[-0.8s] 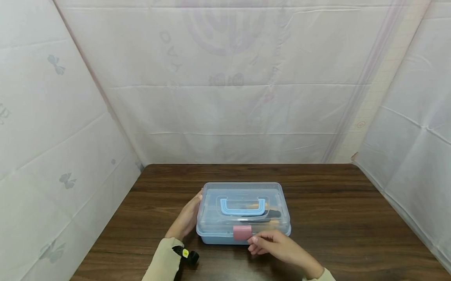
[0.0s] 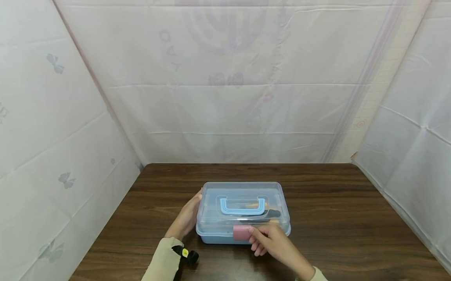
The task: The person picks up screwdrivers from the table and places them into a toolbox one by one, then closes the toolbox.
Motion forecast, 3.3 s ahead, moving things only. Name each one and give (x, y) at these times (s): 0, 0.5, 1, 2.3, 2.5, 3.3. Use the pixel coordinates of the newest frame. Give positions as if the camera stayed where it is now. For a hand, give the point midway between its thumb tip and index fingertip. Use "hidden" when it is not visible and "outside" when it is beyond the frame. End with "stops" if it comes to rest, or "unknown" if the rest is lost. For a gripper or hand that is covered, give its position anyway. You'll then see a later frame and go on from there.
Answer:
right hand: (244, 239) (243, 245) (243, 245) (240, 255) (239, 256) unknown

